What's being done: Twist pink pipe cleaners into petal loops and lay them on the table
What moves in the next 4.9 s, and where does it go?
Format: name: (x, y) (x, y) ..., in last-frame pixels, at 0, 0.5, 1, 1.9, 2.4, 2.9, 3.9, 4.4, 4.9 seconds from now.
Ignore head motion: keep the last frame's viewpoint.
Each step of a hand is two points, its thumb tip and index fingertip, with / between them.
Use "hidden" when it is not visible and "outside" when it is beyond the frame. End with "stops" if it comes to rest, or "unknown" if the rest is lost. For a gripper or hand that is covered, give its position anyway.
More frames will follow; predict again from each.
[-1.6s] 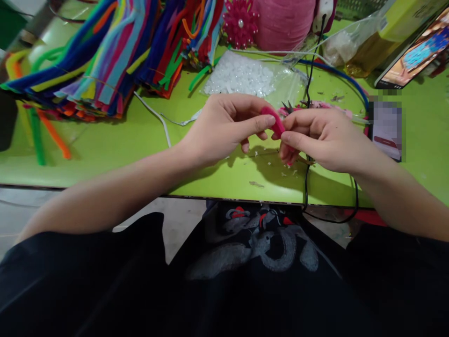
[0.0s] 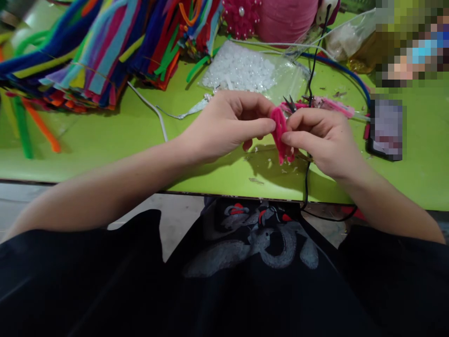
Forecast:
pink pipe cleaner petal: (280, 130) (278, 128) (277, 120) (278, 129) (279, 120) (281, 120) (285, 120) (287, 123) (289, 126)
left hand: (280, 128)/(277, 127) (274, 134)/(276, 139) (284, 127)/(274, 136) (306, 131)/(264, 141) (291, 121)/(260, 133) (286, 121)/(259, 136) (301, 118)/(262, 135) (311, 124)/(265, 143) (304, 131)/(267, 145)
right hand: (269, 136)/(284, 144) (259, 136)/(281, 143) (265, 128)/(281, 137) (270, 140)/(286, 145) (279, 126)/(285, 137) (279, 144)/(282, 140) (294, 128)/(279, 134) (293, 129)/(287, 139) (303, 129)/(292, 143)

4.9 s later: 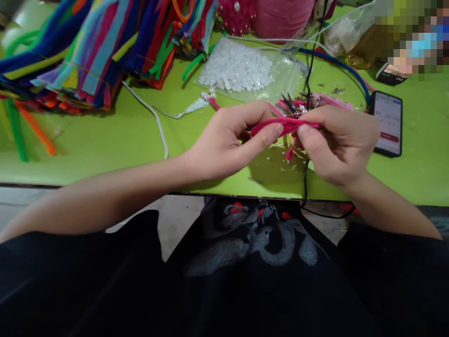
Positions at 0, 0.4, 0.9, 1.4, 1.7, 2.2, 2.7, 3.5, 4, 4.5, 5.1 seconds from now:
pink pipe cleaner petal: (286, 124) (287, 131) (278, 130) (275, 121) (277, 125) (276, 120) (275, 122) (278, 111) (280, 124) (283, 136) (274, 153)
left hand: (302, 129)/(265, 144) (304, 137)/(264, 151) (302, 131)/(261, 139) (292, 122)/(252, 128) (296, 123)/(264, 133) (300, 113)/(268, 128) (292, 120)/(261, 131) (292, 108)/(256, 120) (286, 130)/(272, 144) (278, 143)/(266, 148) (284, 148)/(269, 155)
right hand: (300, 127)/(289, 142) (297, 131)/(296, 149) (275, 129)/(284, 142) (273, 123)/(283, 140) (265, 138)/(278, 145) (266, 133)/(283, 145) (271, 125)/(279, 128) (279, 119)/(286, 142) (281, 130)/(280, 140) (276, 145)/(288, 153) (283, 145)/(289, 157)

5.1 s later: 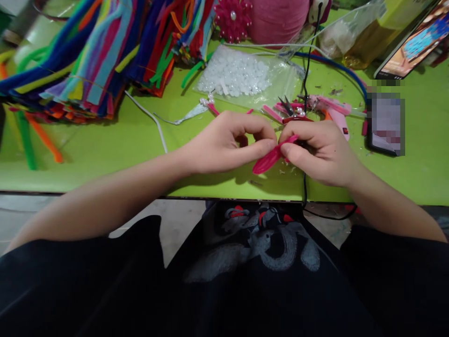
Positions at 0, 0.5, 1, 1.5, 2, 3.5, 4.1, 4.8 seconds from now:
pink pipe cleaner petal: (272, 155) (276, 147) (277, 140) (273, 123) (286, 135) (280, 128) (279, 127) (276, 139)
left hand: (281, 150)/(267, 157) (273, 141)/(261, 151) (277, 139)/(267, 146) (279, 130)/(262, 135) (269, 137)/(254, 143) (285, 133)/(260, 141) (291, 139)/(263, 147) (272, 139)/(254, 157)
right hand: (280, 148)/(287, 159) (270, 142)/(281, 149) (266, 142)/(277, 145) (263, 135)/(276, 138) (270, 136)/(279, 143) (265, 128)/(282, 134) (275, 115)/(283, 123) (271, 119)/(280, 136)

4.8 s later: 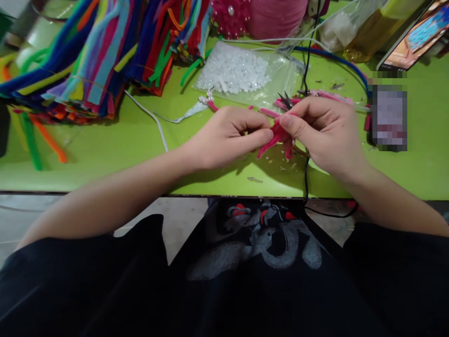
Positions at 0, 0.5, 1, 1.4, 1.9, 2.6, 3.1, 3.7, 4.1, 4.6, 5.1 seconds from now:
pink pipe cleaner petal: (276, 135) (274, 137) (274, 135) (276, 136) (277, 129) (272, 128) (274, 137) (280, 125) (278, 129) (272, 148) (270, 159)
left hand: (271, 135)/(254, 154) (279, 133)/(266, 145) (267, 134)/(264, 140) (276, 131)/(265, 143) (288, 129)/(268, 153) (292, 110)/(263, 129) (292, 121)/(262, 133) (274, 137)/(260, 152) (278, 141)/(255, 154) (286, 164)/(259, 170) (284, 176)/(246, 180)
right hand: (270, 113)/(280, 131) (264, 128)/(281, 140) (262, 128)/(278, 140) (262, 125)/(282, 140) (277, 107)/(281, 122) (266, 122)/(275, 131) (269, 118)/(272, 135) (265, 125)/(271, 128) (275, 130)/(271, 125) (277, 155)/(265, 155) (276, 165)/(268, 170)

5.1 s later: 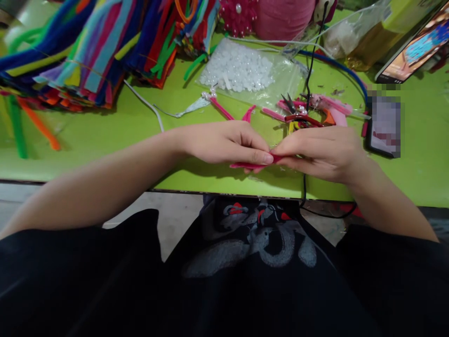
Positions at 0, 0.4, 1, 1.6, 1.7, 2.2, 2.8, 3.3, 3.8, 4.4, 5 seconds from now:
pink pipe cleaner petal: (272, 159) (275, 156) (277, 129) (274, 133) (276, 132) (275, 130) (280, 125) (276, 129) (274, 143) (275, 115) (277, 105)
left hand: (286, 176)/(247, 178) (285, 173)/(257, 177) (287, 149)/(261, 157) (272, 134)/(261, 149) (272, 132)/(258, 146) (277, 125)/(257, 139) (281, 111)/(267, 123) (297, 116)/(269, 127) (269, 140)/(263, 146) (260, 127)/(254, 128) (261, 126)/(248, 127)
right hand: (277, 165)/(269, 170) (270, 162)/(263, 165) (283, 128)/(283, 122) (277, 131)/(275, 138) (272, 134)/(280, 141) (275, 135)/(290, 143) (268, 125)/(284, 137) (263, 136)/(273, 150) (263, 147)/(272, 162) (403, 87)/(436, 75) unknown

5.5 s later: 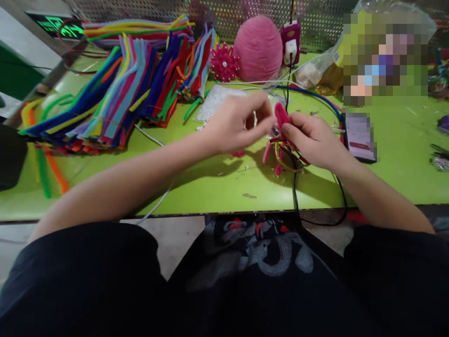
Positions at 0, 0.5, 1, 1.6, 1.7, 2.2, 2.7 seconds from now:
pink pipe cleaner petal: (282, 118) (278, 134) (281, 130) (279, 133) (279, 133) (280, 128) (277, 129)
left hand: (278, 128)/(268, 129) (274, 136)/(272, 134) (274, 131)/(267, 135) (274, 133)/(268, 130) (274, 134)/(268, 134) (277, 131)/(260, 140) (273, 122)/(252, 136)
right hand: (274, 126)/(287, 140) (273, 142)/(286, 152) (269, 136)/(278, 154) (264, 138)/(279, 155) (266, 138)/(279, 154) (263, 132)/(275, 154) (264, 133)/(279, 153)

